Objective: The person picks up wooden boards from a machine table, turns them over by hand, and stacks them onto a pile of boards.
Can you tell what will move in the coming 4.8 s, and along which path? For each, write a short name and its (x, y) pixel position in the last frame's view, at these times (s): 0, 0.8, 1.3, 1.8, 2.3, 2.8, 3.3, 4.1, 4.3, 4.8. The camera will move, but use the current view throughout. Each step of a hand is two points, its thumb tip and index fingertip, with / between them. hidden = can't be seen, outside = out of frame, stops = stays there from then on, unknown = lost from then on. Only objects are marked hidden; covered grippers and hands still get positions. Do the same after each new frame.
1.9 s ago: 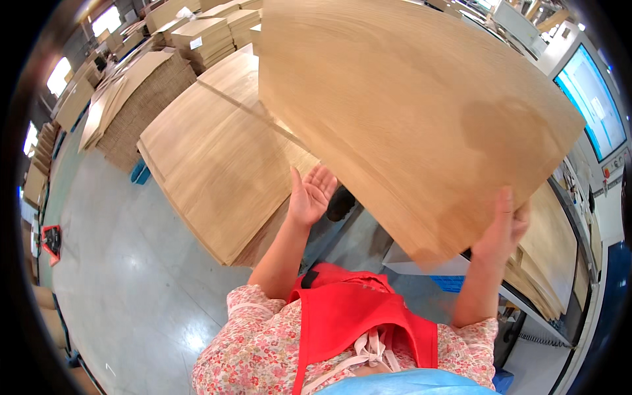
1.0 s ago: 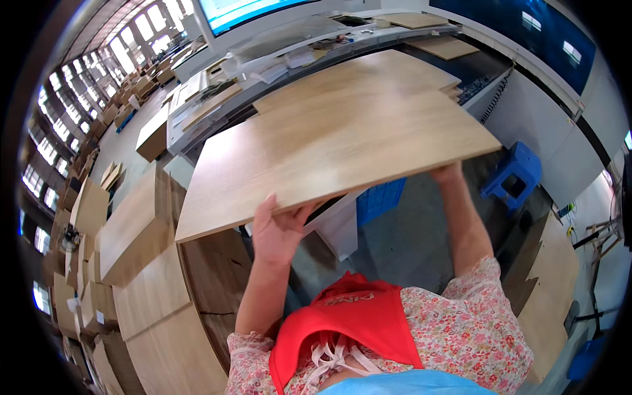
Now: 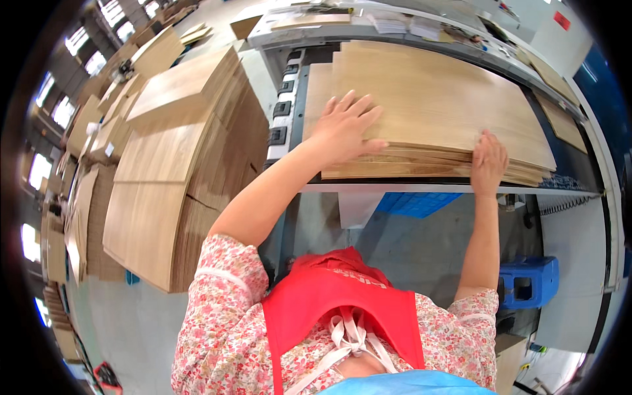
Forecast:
light oak-grain wooden board: (439, 104) (457, 88) (450, 88) stops
light oak-grain wooden board: (181, 84) (181, 84) (181, 84) (181, 84) (181, 84) (182, 92) (160, 104) (153, 143) (146, 146) (146, 153)
small stack of oak-grain boards: (188, 105) (188, 105) (188, 105) (188, 105) (188, 105) (188, 108) (168, 114) (151, 155) (143, 159) (136, 165)
left hand: (379, 145)/(375, 107) (255, 147)/(253, 129) (186, 161)/(182, 151) (184, 162)/(180, 151) (183, 164)/(179, 153) (182, 165)/(177, 153) (158, 151)/(159, 153) (126, 186)/(134, 193) (126, 183)/(136, 191) (130, 185)/(140, 191)
right hand: (476, 145)/(481, 136) (503, 130)/(507, 131) (271, 41)/(284, 34) (238, 42)/(248, 33) (229, 47)/(239, 46) (225, 54)/(239, 53) (215, 71)/(234, 66) (169, 154)/(186, 145) (169, 151)/(188, 132) (176, 148)/(194, 130)

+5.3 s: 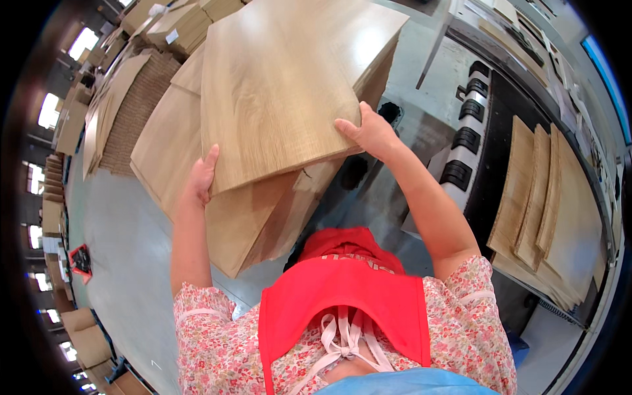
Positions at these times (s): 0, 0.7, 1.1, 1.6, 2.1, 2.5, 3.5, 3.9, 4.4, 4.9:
light oak-grain wooden board: (272, 84) (280, 129) (297, 150) (321, 175) (360, 176) (359, 177) (371, 164) (379, 149) (476, 224) (505, 207)
small stack of oak-grain boards: (276, 114) (230, 241) stops
left hand: (216, 145)/(223, 152) (247, 214)/(269, 214) (345, 245)/(364, 248) (326, 205)/(346, 206) (302, 193)/(317, 185) (304, 196)/(319, 186) (304, 194)/(313, 179) (303, 173)/(314, 161) (292, 165)/(318, 152) (406, 193)/(424, 185)
right hand: (337, 123)/(362, 107) (394, 162)/(399, 151) (408, 210)/(391, 206) (435, 251)/(428, 237) (448, 259)/(433, 247) (449, 261)/(434, 250) (423, 272)/(417, 256) (436, 250)/(426, 234) (532, 305)/(528, 286) (541, 327)/(543, 316)

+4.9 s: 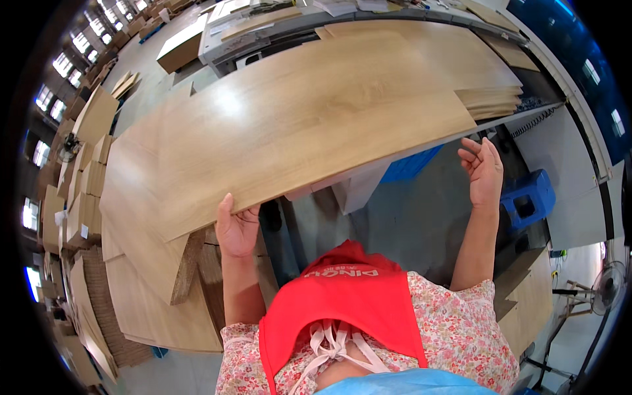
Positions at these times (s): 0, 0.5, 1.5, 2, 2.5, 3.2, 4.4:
light oak-grain wooden board: (306, 123) (321, 112) (320, 42) (384, 73) (388, 72) (396, 52) (404, 53)
light oak-grain wooden board: (160, 280) (160, 280) (160, 280) (160, 280) (160, 280) (160, 280) (177, 237)
left hand: (225, 197)/(232, 180) (243, 184)/(254, 167) (211, 87)/(202, 80) (245, 113)/(251, 112) (267, 120)/(256, 106) (189, 211)/(178, 205) (204, 307)/(193, 305)
right hand: (483, 142)/(473, 134) (341, 166)/(345, 149) (409, 67)/(423, 37) (389, 128)/(402, 105) (405, 122)/(413, 107) (461, 78)/(456, 71) (271, 219)/(265, 206)

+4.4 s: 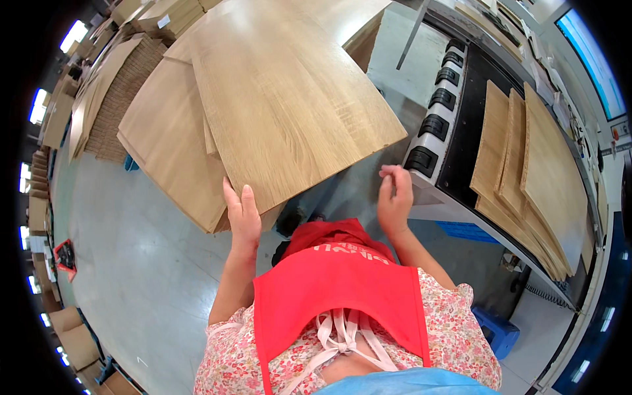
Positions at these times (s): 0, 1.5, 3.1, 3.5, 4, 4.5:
light oak-grain wooden board: (286, 104) (401, 63) (271, 23) (279, 112) (287, 118) (286, 121)
left hand: (244, 186)/(230, 171) (277, 152)/(285, 132) (154, 163)/(217, 112) (236, 171)/(256, 153) (277, 188)/(285, 171) (278, 190)/(288, 174)
right hand: (383, 178)/(388, 164) (496, 89)/(489, 74) (408, 119)/(399, 77) (348, 173)/(339, 168) (393, 171)/(397, 148) (422, 130)/(436, 111)

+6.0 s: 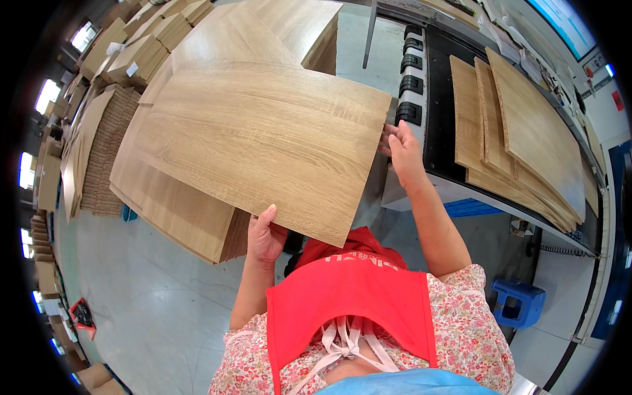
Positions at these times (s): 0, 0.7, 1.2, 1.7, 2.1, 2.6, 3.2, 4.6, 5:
light oak-grain wooden board: (267, 138) (265, 141) (267, 135) (255, 135) (254, 134) (264, 123) (372, 64) (376, 155) (354, 166)
right hand: (391, 134)/(396, 118) (386, 124)/(377, 124) (383, 122)/(368, 121) (368, 132)/(352, 129) (369, 129)/(354, 126) (393, 96)/(378, 90) (559, 163)/(559, 133) (395, 118)/(394, 105) (369, 132)/(369, 125)

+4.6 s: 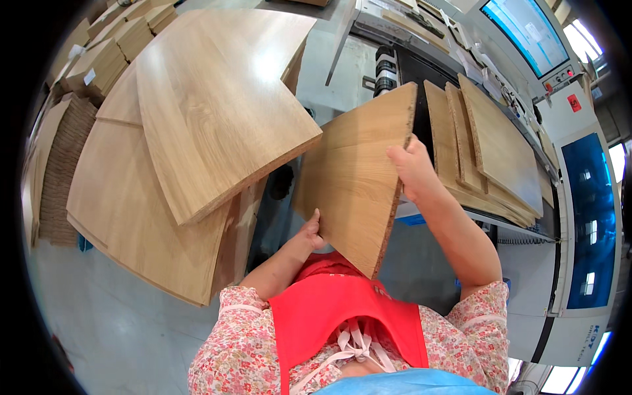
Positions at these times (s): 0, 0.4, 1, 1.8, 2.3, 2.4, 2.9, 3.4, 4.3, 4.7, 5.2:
light oak-grain wooden board: (355, 178) (331, 189) (322, 181) (341, 161) (348, 162) (348, 164) (357, 167) (356, 173) (356, 173) (347, 148) (347, 148)
light oak-grain wooden board: (217, 109) (217, 109) (217, 109) (217, 109) (217, 109) (217, 109) (217, 109) (217, 109) (217, 109) (217, 109) (209, 128)
left hand: (318, 207)/(335, 210) (315, 213)/(330, 220) (266, 264)/(268, 269) (334, 197)/(345, 201) (340, 204)/(342, 211) (327, 215)/(330, 218) (301, 252)/(300, 255) (292, 254)/(291, 256) (293, 235)/(288, 227) (191, 180)/(165, 162) (245, 225)/(214, 199)
right hand: (388, 147)/(384, 132) (350, 155)/(348, 148) (335, 155)/(336, 148) (352, 183)/(352, 171) (364, 177)/(362, 170) (365, 176)/(364, 168) (373, 180)/(383, 169) (372, 166)/(378, 160) (380, 183)/(382, 180) (306, 187)/(307, 172) (329, 136)/(321, 126)

